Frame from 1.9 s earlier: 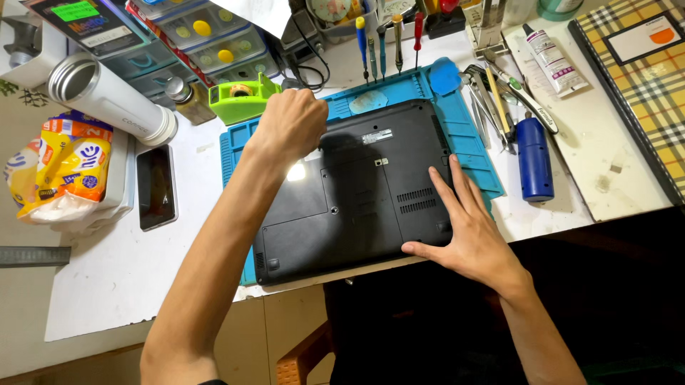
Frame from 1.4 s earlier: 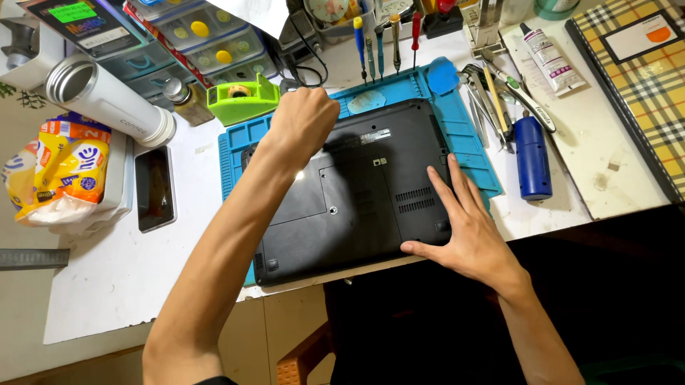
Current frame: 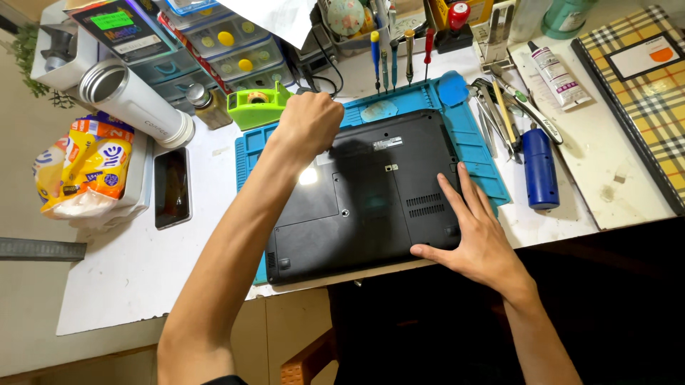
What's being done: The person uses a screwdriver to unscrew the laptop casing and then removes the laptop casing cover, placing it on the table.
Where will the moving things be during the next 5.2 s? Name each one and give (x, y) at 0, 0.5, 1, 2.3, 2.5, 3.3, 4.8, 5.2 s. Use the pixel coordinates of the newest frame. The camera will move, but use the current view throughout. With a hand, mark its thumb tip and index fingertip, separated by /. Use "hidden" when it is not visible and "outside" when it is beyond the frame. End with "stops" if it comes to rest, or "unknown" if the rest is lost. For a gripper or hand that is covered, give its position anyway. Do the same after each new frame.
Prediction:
left hand: (323, 132)/(322, 126) (328, 127)/(329, 124) (327, 123)/(331, 118) (329, 138)/(324, 128) (323, 127)/(323, 126) (321, 120)/(328, 131) (333, 134)/(338, 148) (323, 135)/(328, 134)
right hand: (414, 257)/(440, 178) (413, 256)/(439, 178) (414, 256)/(438, 178) (414, 255)/(438, 179) (415, 256)/(438, 179) (416, 253)/(437, 178) (398, 192)/(402, 145) (400, 191)/(402, 145)

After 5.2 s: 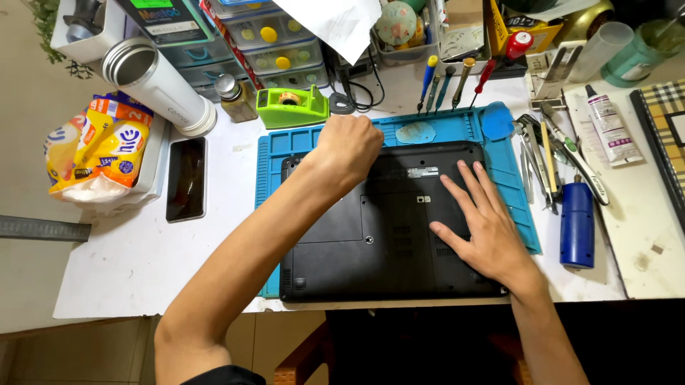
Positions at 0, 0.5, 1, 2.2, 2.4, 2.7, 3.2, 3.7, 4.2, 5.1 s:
gray-green precision screwdriver: hidden hidden hidden (362, 206) (362, 207) (368, 210) (319, 183) (269, 159) hidden hidden
left hand: (356, 149)/(360, 148) (363, 151)/(366, 150) (359, 152)/(369, 146) (369, 212)/(366, 202) (368, 212)/(366, 202) (372, 216)/(371, 206) (327, 185)/(325, 179) (270, 157)/(272, 157) (281, 159)/(284, 156) (287, 169)/(290, 142)
right hand: (431, 226)/(441, 177) (432, 226)/(441, 179) (434, 228)/(442, 180) (404, 212)/(401, 210) (404, 211)/(401, 209) (404, 211)/(400, 212) (399, 224)/(395, 198) (401, 225)/(396, 200) stops

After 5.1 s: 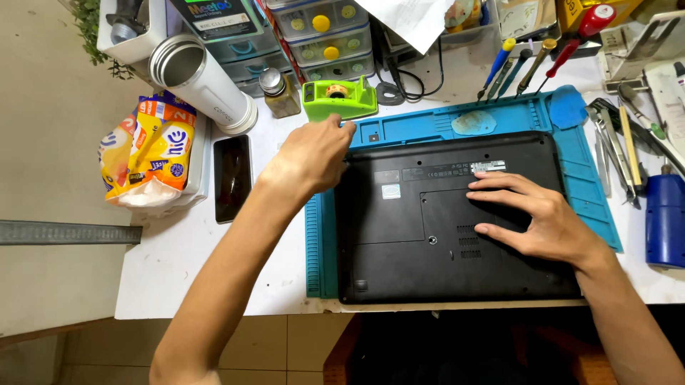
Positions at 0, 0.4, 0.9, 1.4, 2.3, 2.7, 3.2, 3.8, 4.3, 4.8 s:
gray-green precision screwdriver: hidden hidden hidden (343, 136) (339, 155) (336, 168) (321, 169) hidden hidden (345, 149)
left hand: (340, 166)/(343, 137) (336, 166)/(337, 143) (334, 145)/(325, 137) (347, 139)/(326, 134) (338, 148)/(329, 143) (339, 163)/(338, 165) (326, 168)/(326, 165) (338, 147)/(343, 147) (336, 147)/(342, 140) (340, 154)/(327, 147)

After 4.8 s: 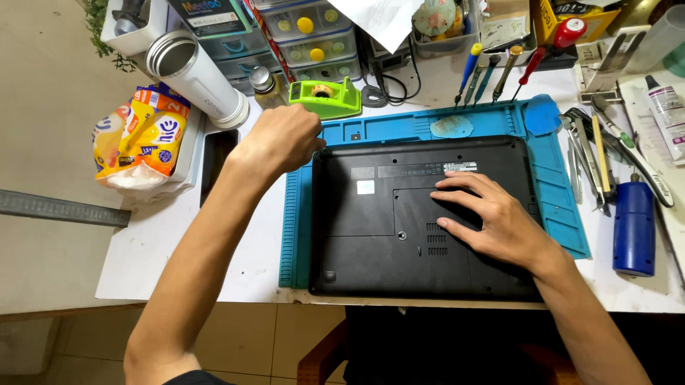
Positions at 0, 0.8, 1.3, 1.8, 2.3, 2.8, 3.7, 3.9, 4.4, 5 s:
gray-green precision screwdriver: (320, 144) (280, 144) (289, 189) (265, 203) (248, 217) (237, 233) (255, 204) (262, 191) (291, 179) (286, 166)
left hand: (315, 149)/(303, 142) (279, 149)/(293, 167) (321, 197)/(308, 199) (307, 203)/(283, 208) (297, 218)/(268, 226) (291, 236)/(264, 241) (301, 204)/(287, 192) (306, 199)/(282, 200) (320, 193)/(305, 194) (294, 167)/(288, 167)
right hand: (440, 219)/(433, 198) (504, 168)/(522, 144) (507, 187)/(550, 156) (534, 180)/(548, 152) (554, 185)/(576, 142) (570, 183)/(591, 138) (542, 175)/(558, 142) (519, 178)/(533, 142) (497, 182)/(533, 150) (496, 185)/(528, 157)

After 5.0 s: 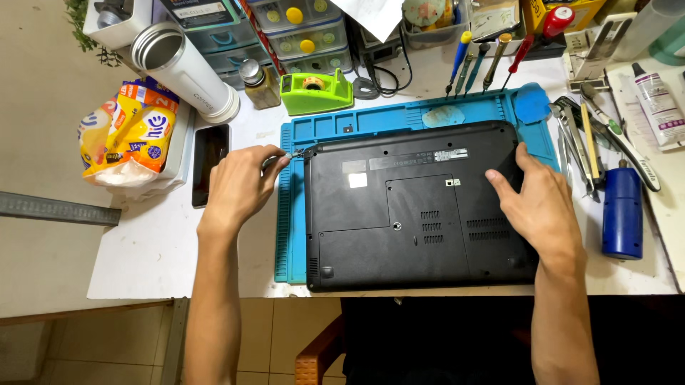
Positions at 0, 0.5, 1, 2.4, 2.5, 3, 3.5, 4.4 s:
gray-green precision screwdriver: (280, 158) hidden hidden hidden (307, 140) (319, 153) (402, 201) (362, 195)
left hand: (289, 159)/(283, 160) (277, 149)/(288, 153) (299, 129)/(297, 140) (309, 144)/(288, 143) (310, 140)/(283, 141) (318, 154)/(311, 150) (405, 205)/(402, 198) (362, 200)/(368, 198)
right hand: (492, 173)/(523, 144) (489, 177)/(519, 147) (492, 178)/(521, 148) (490, 179)/(518, 149) (490, 180)/(518, 149) (487, 178)/(515, 142) (441, 215)/(437, 213) (461, 199)/(459, 170)

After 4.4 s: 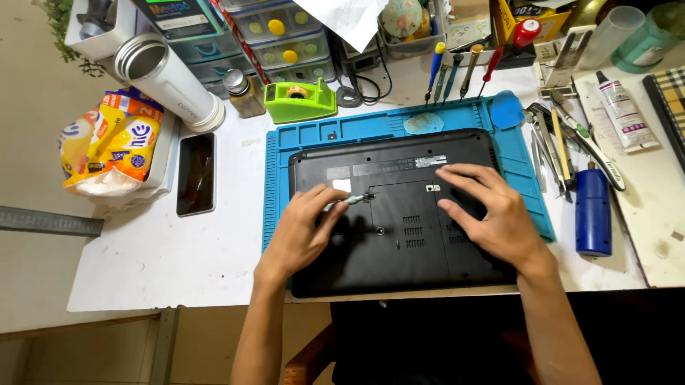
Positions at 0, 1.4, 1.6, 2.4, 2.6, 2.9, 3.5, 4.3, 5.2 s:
gray-green precision screwdriver: (345, 201) (280, 154) (281, 154) (282, 152) hidden hidden hidden hidden hidden
left hand: (345, 206)/(351, 204) (271, 146)/(272, 155) (270, 135)/(277, 145) (282, 156)/(271, 150) (277, 132)/(279, 143) (271, 143)/(284, 141) (278, 149)/(275, 147) (270, 136)/(280, 142) (282, 154)/(282, 137)
right hand: (441, 203)/(437, 176) (450, 229)/(452, 179) stops

